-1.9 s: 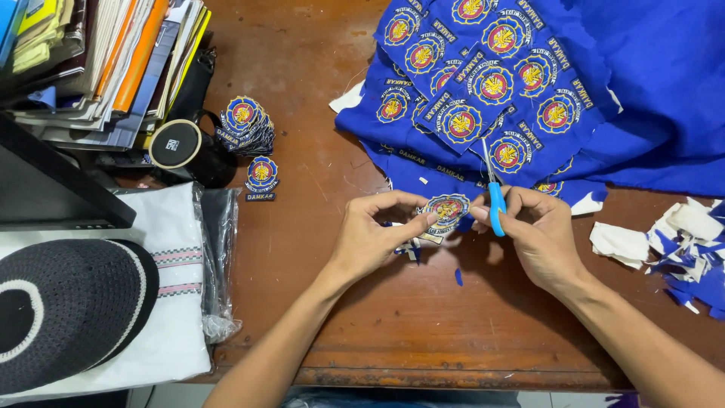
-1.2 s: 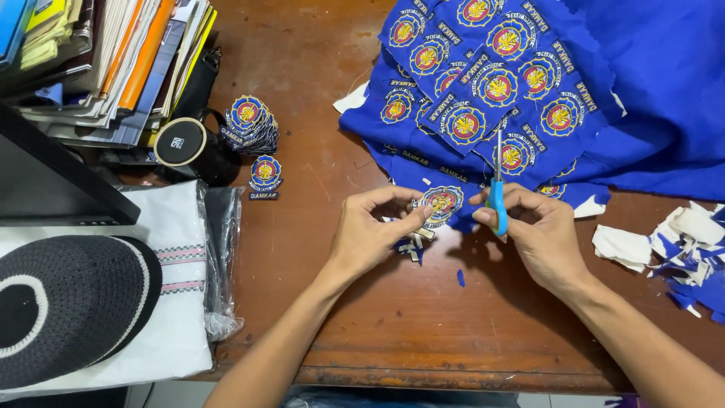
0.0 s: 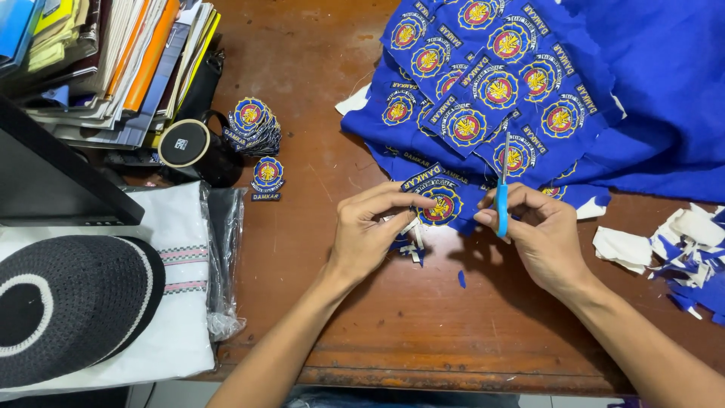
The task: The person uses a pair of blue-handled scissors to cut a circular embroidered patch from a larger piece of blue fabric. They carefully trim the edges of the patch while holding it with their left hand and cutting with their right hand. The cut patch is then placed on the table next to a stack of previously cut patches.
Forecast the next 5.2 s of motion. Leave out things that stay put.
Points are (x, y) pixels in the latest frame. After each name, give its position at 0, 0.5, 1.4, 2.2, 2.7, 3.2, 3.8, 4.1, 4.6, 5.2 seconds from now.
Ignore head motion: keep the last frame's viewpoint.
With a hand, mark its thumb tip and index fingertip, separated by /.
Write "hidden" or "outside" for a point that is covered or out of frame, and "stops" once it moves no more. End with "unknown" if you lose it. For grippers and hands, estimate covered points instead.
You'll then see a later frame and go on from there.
blue-handled scissors: (503, 189) (503, 190) (501, 191) (497, 199) (473, 243) (474, 241) (470, 239) (468, 240) (460, 236) (476, 227)
left hand: (418, 213)/(429, 200) (414, 213)/(428, 199) (428, 209)/(410, 149) (425, 209)/(413, 171) (427, 211)/(421, 181) (425, 214)/(422, 186) (421, 211)/(418, 183) stops
right hand: (476, 214)/(493, 220) (481, 214)/(497, 223) (479, 216)/(496, 224) (486, 226)/(501, 242) (499, 268)/(490, 291) (500, 261)/(491, 288) (492, 262)/(488, 285) (488, 261)/(485, 283) (470, 262)/(470, 275) (471, 259)/(480, 259)

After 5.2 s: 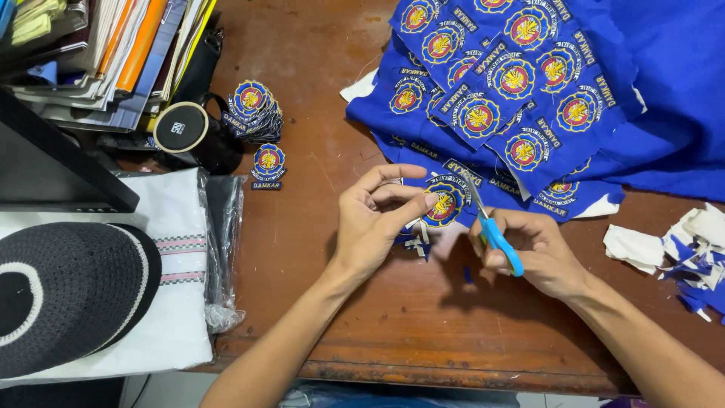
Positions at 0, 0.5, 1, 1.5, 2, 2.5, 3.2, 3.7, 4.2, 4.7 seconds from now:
blue-handled scissors: (488, 224) (505, 197) (477, 212) (476, 213) (474, 215) (469, 216) (469, 215) (470, 217) (468, 214) (475, 225)
round embroidered DAMKAR patch: (445, 198) (471, 221) (433, 190) (431, 192) (432, 196) (433, 192) (435, 191) (435, 191) (440, 191) (441, 186)
left hand: (437, 199)/(424, 174) (475, 230)/(470, 199) (432, 197)/(431, 174) (428, 201)/(430, 173) (427, 205)/(434, 179) (432, 202)/(433, 175) (440, 194)/(430, 166) (427, 201)/(437, 180) (440, 196)/(429, 168) (440, 192)/(430, 165)
right hand: (482, 257)/(490, 257) (487, 223)/(515, 228) (484, 234)/(521, 229) (483, 231)/(519, 227) (482, 233)/(517, 232) (467, 241)/(508, 238) (466, 238)/(506, 238) (468, 237)/(507, 240) (464, 243)/(500, 240) (470, 262)/(492, 262)

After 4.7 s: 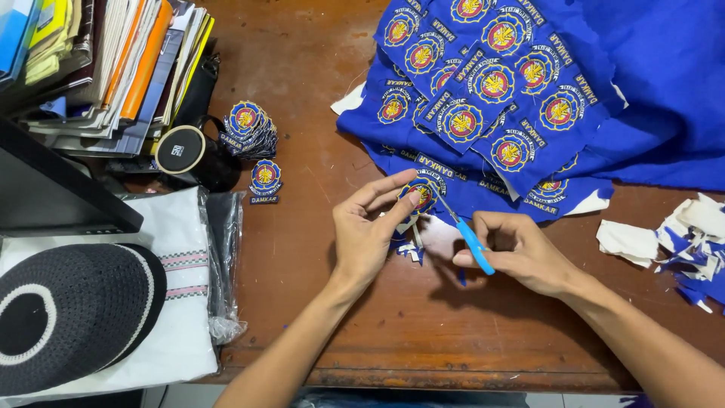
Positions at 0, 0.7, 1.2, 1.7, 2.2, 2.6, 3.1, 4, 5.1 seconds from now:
blue-handled scissors: (462, 226) (466, 229) (466, 229) (461, 228) (455, 228) (460, 229) (463, 229) (456, 231) (494, 196)
round embroidered DAMKAR patch: (424, 189) (426, 189) (426, 189) (425, 187) (426, 189) (428, 185) (428, 182) (428, 187) (460, 216)
left hand: (422, 195)/(412, 170) (426, 195)/(419, 170) (425, 197)/(420, 174) (425, 197)/(416, 171) (422, 195)/(411, 167) (428, 196)/(415, 168) (423, 195)/(418, 173) (426, 196)/(413, 168) (450, 217)/(451, 209)
right hand: (459, 261)/(481, 260) (477, 253)/(481, 268) (478, 253)/(481, 267) (469, 252)/(474, 262) (457, 256)/(461, 258) (478, 249)/(463, 269) (480, 248)/(467, 270) (460, 255)/(459, 263) (477, 220)/(505, 228)

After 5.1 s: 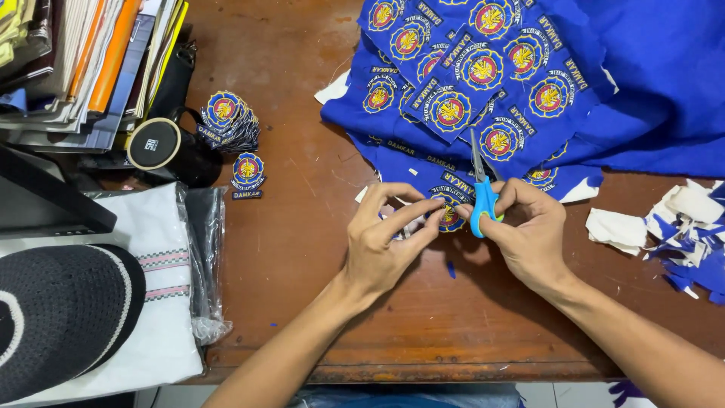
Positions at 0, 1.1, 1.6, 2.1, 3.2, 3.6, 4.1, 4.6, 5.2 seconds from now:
blue-handled scissors: (483, 187) (473, 193) (475, 194) (470, 201) (455, 226) (459, 221) (462, 220) (447, 216) (447, 217)
round embroidered DAMKAR patch: (449, 209) (440, 211) (444, 204) (439, 206) (418, 191) (416, 191) (412, 186) (406, 191) (405, 193)
left hand: (438, 211)/(438, 202) (431, 209)/(429, 204) (438, 212)/(438, 199) (433, 212)/(435, 205) (407, 191)/(398, 185) (406, 192)/(397, 183) (403, 193)/(401, 177) (403, 201)/(404, 180) (403, 206)/(406, 181)
right hand: (466, 212)/(494, 220) (461, 219)/(483, 225) (475, 222)/(495, 223) (468, 226)/(488, 230) (473, 249)/(483, 271) (486, 230)/(490, 271) (451, 259)/(498, 251) (454, 236)/(484, 231) (455, 237)/(485, 235)

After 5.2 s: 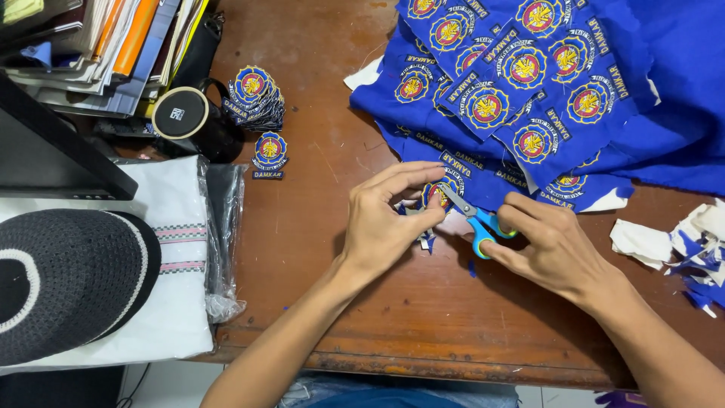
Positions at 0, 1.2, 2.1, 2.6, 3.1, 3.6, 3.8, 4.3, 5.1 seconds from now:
blue-handled scissors: (475, 215) (474, 216) (469, 220) (468, 223) (477, 215) (486, 233) (482, 234) (496, 209) (468, 234)
round embroidered DAMKAR patch: (442, 187) (433, 194) (429, 202) (428, 206) (425, 204) (424, 188) (422, 186) (408, 183) (390, 163)
left hand: (437, 200)/(445, 175) (426, 205)/(445, 175) (420, 206)/(443, 182) (418, 211)/(446, 187) (418, 207)/(441, 184) (408, 194)/(420, 146) (412, 193)/(413, 153) (400, 181)/(406, 154) (375, 157)/(379, 132)
right hand: (481, 237)/(513, 237) (481, 234)/(509, 231) (477, 235)/(502, 232) (477, 235)/(501, 235) (483, 230)/(515, 236) (511, 256)/(533, 241) (508, 256)/(519, 234) (529, 211)/(531, 211) (496, 233)/(504, 227)

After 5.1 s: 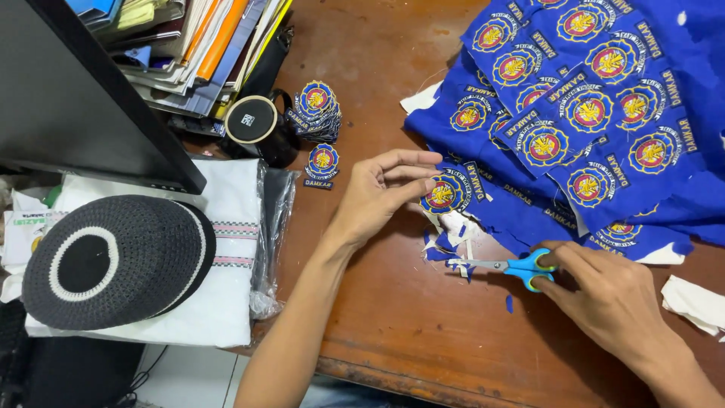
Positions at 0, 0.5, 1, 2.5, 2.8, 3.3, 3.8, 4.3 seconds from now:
blue-handled scissors: (510, 267) (536, 252) (524, 262) (533, 170) (545, 164) (531, 163) (498, 171) (526, 163)
round embroidered DAMKAR patch: (446, 190) (442, 183) (467, 208) (495, 166) (501, 169) (462, 148) (440, 137) (378, 86)
left hand: (434, 184)/(439, 160) (436, 194)/(438, 164) (469, 208)/(466, 189) (468, 176)/(488, 176) (491, 175)/(495, 146) (457, 157)/(452, 137) (430, 147)/(425, 130) (364, 101)/(363, 84)
right hand: (539, 271)/(549, 266) (558, 258)/(579, 262) (548, 265)/(564, 269) (507, 175)/(532, 185) (512, 177)/(543, 193) (505, 184)/(518, 187) (482, 202)/(493, 193) (502, 185)/(519, 187)

